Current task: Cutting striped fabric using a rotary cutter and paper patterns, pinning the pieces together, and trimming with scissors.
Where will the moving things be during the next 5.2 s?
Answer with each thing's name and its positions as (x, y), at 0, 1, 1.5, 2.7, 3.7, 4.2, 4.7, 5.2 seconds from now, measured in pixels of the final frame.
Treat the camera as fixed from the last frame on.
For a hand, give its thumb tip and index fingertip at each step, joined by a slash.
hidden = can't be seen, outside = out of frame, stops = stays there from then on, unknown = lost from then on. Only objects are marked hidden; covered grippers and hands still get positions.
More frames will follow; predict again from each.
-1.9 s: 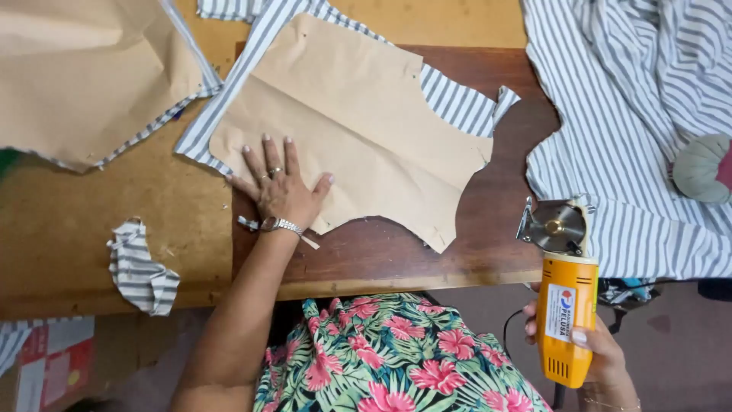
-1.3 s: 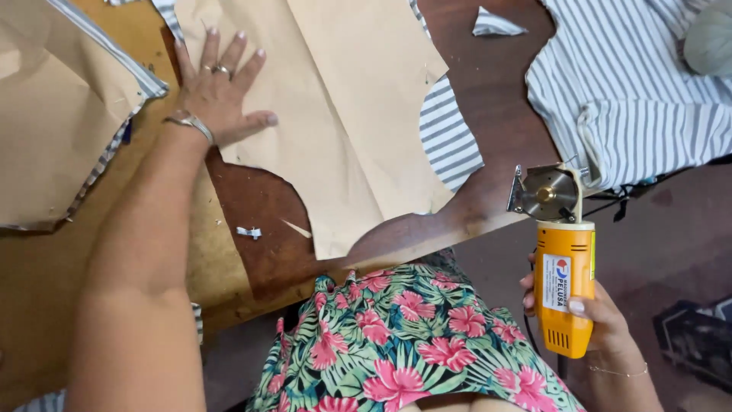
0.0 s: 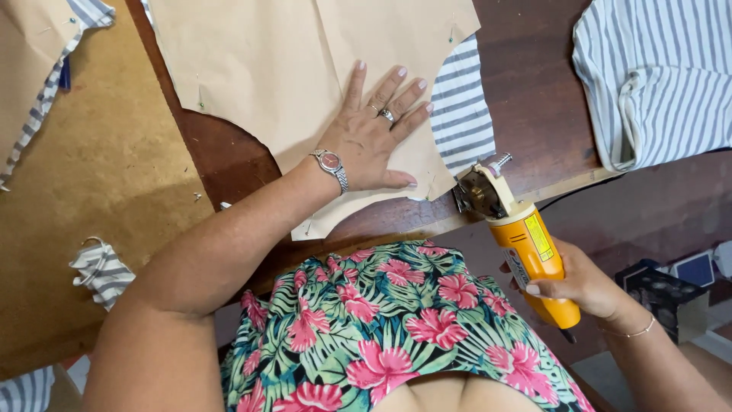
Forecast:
yellow electric rotary cutter: (522, 240) (497, 228) (477, 204) (452, 145) (448, 84) (447, 52) outside outside
half-moon striped fabric offcut: (462, 105) (462, 105) (462, 105) (462, 105) (462, 105) (462, 105) (462, 105) (533, 100)
left hand: (417, 185)/(435, 104) (403, 181)/(409, 86) (383, 125)/(392, 82) (370, 67)/outside (374, 55)/outside (373, 52)/outside (375, 48)/outside (527, 179)/(563, 86)
right hand: (528, 289)/(514, 260) (496, 275)/(493, 242) (472, 249)/(472, 218) (437, 189)/(443, 166) (422, 110)/(423, 108) (419, 72)/(417, 77) (491, 6)/(477, 19) outside/(704, 170)

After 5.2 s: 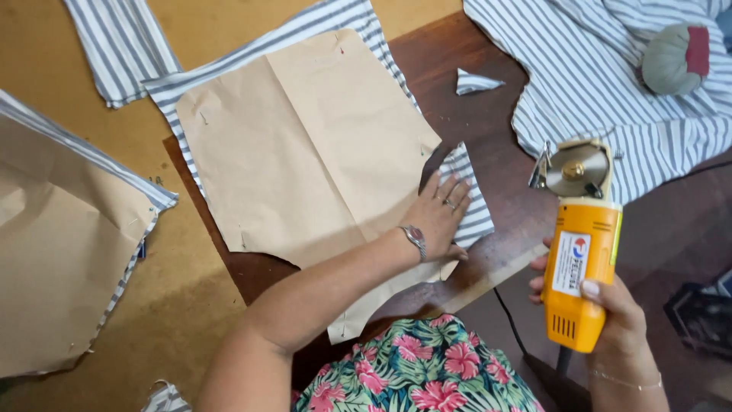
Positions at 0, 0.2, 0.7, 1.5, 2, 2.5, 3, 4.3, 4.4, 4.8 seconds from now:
yellow electric rotary cutter: (581, 250) (615, 252) (597, 244) (538, 247) (517, 230) (512, 215) (513, 220) (506, 194) (506, 193) (503, 186)
half-moon striped fabric offcut: (469, 197) (508, 183) (525, 171) stops
left hand: (470, 257)/(473, 195) (528, 228)/(526, 173) (461, 249)/(457, 210) (467, 152)/(471, 159) (461, 169)/(467, 167) (452, 167)/(459, 161) (452, 170)/(462, 156) (453, 172)/(459, 148) (453, 171)/(456, 138) (454, 170)/(457, 126)
right hand: (587, 286)/(549, 239) (624, 278)/(580, 244) (600, 262)/(578, 250) (543, 266)/(532, 261) (515, 248)/(512, 244) (509, 235)/(512, 232) (510, 239)/(513, 238) (503, 212)/(507, 208) (502, 211)/(507, 208) (500, 204)/(505, 202)

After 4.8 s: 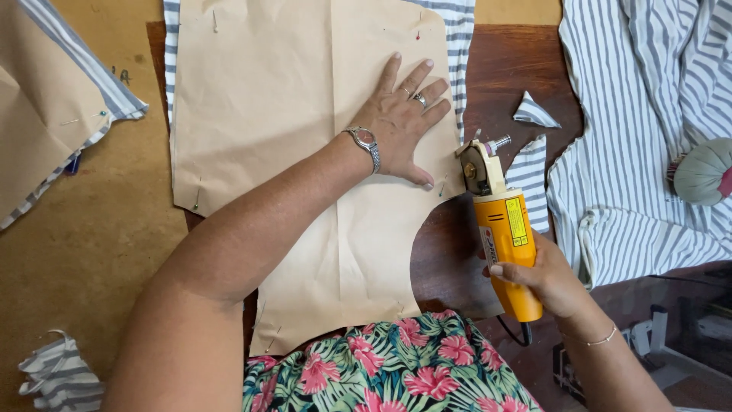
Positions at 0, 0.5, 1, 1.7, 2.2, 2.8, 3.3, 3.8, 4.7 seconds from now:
yellow electric rotary cutter: (501, 229) (500, 212) (498, 201) (496, 199) (493, 196) (494, 187) (491, 168) (487, 141) (483, 43)
left hand: (433, 189)/(449, 103) (433, 189)/(445, 94) (429, 189)/(441, 91) (429, 190)/(438, 89) (429, 137)/(429, 99) (426, 143)/(437, 90) (426, 143)/(440, 79) (425, 144)/(440, 71) (425, 146)/(438, 71)
right hand: (493, 269)/(497, 248) (490, 250)/(492, 227) (479, 243)/(489, 221) (473, 237)/(486, 217) (484, 231)/(486, 214) (474, 227)/(486, 209) (466, 203)/(481, 188) (459, 172)/(475, 161) (459, 79)/(470, 77)

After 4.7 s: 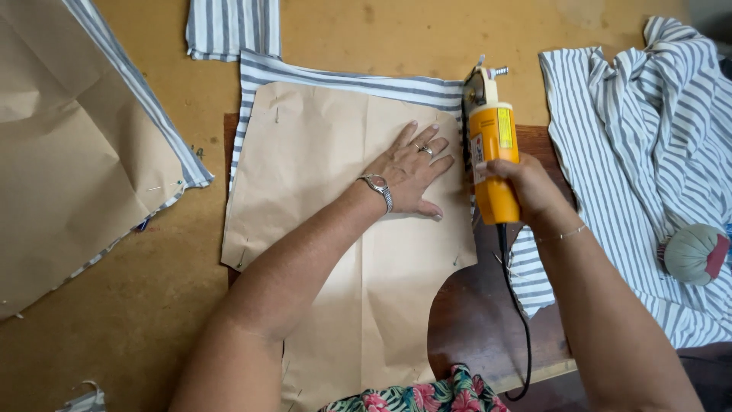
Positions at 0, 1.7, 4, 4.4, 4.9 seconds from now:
yellow electric rotary cutter: (492, 143) (654, 307) (603, 319) (636, 406) outside
paper bodice pattern pinned to striped fabric: (355, 227) (355, 227) (382, 227) (375, 314) (342, 284)
half-moon striped fabric offcut: (528, 272) (515, 249) (113, 368) stops
left hand: (441, 219)/(453, 159) (506, 228)/(514, 224) (430, 283)/(428, 269) (302, 397)/(310, 389) (288, 324)/(300, 314)
right hand: (474, 169)/(481, 167) (697, 288)/(651, 261) (584, 351)/(567, 326) outside/(592, 383) outside/(605, 400)

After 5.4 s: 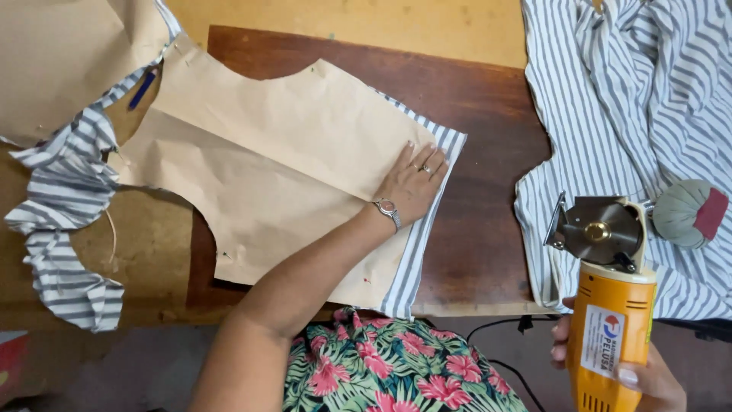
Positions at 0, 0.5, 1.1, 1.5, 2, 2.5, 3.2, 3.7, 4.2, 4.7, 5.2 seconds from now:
yellow electric rotary cutter: (610, 309) (641, 262) (661, 216) (646, 211) (588, 200) (556, 181) (540, 173) (533, 166) (523, 159) (506, 151) (489, 145)
paper bodice pattern pinned to striped fabric: (286, 172) (300, 175) (315, 179) (321, 183) (330, 184) (304, 201) stops
left hand: (430, 179)/(449, 160) (447, 156)/(452, 160) (432, 156)/(441, 150) (455, 163)/(447, 160) (455, 189)/(461, 169) (451, 196)/(458, 177) stops
right hand: (625, 354)/(573, 298) (652, 303)/(604, 260) (684, 258)/(626, 224) (673, 249)/(610, 215) (616, 237)/(573, 217) (579, 217)/(554, 195) (562, 206)/(545, 182) (555, 199)/(536, 174) (540, 193)/(525, 169) (524, 185)/(509, 160) (507, 181)/(492, 154)

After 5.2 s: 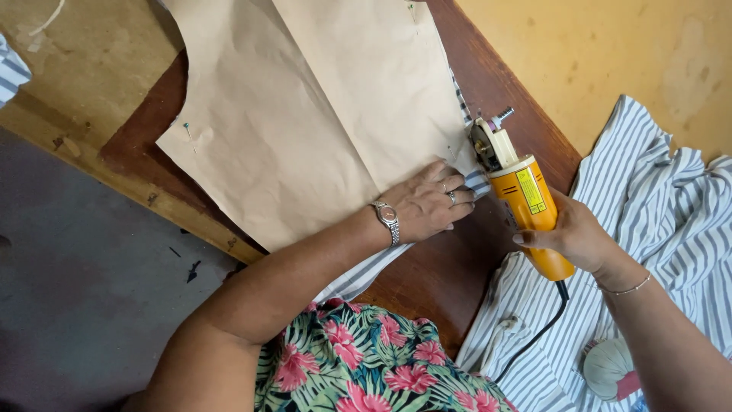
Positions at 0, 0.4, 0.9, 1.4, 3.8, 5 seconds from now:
yellow electric rotary cutter: (523, 197) (513, 176) (495, 106) (667, 238) hidden (614, 349)
crumpled curved striped scrap: (10, 71) (10, 71) (10, 71) (10, 71) outside outside
left hand: (452, 220)/(468, 208) (453, 222)/(466, 208) (455, 223)/(472, 204) (475, 183)/(486, 179) outside outside
right hand: (517, 241)/(516, 207) (506, 219)/(505, 184) (481, 148)/(492, 126) (668, 294)/(614, 230) (470, 177)/(507, 155) (379, 405)/(381, 394)

